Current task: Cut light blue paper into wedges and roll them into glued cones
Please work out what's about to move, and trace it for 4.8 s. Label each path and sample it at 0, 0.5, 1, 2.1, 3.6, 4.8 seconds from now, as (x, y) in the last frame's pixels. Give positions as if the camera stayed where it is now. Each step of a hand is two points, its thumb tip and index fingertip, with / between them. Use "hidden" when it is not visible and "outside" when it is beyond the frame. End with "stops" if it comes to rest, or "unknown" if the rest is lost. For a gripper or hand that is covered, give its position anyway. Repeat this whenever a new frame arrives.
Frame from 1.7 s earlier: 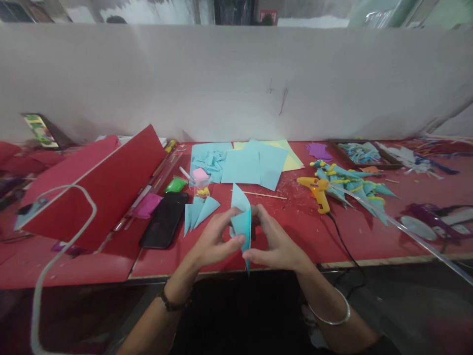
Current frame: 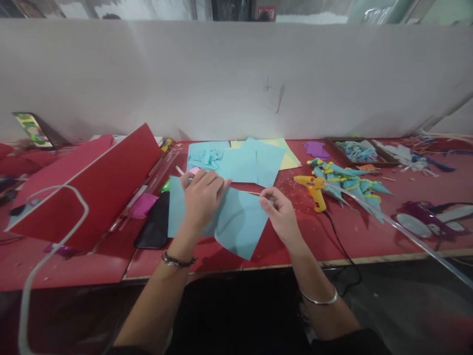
light blue paper piece: (185, 212) (194, 214) (204, 218) (207, 205) (212, 214) (216, 211)
light blue paper piece: (242, 222) (243, 229) (246, 227) (253, 199) (271, 224) (258, 224)
left hand: (228, 180)/(221, 192) (226, 177)/(213, 197) (223, 177)/(212, 196) (204, 207)/(202, 201) (189, 220)/(204, 214) (249, 244)/(252, 221)
right hand: (259, 197)/(260, 201) (259, 198)/(259, 211) (261, 197)/(265, 213) (262, 204)/(258, 204) (286, 240)/(276, 244) (267, 229)/(267, 236)

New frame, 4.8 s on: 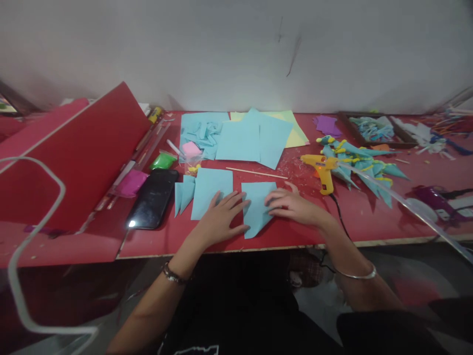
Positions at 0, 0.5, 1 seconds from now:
left hand: (247, 227)/(251, 203) (252, 224)/(247, 193) (251, 225)/(246, 193)
right hand: (267, 211)/(267, 218) (247, 205)/(253, 205) (247, 201)/(253, 203)

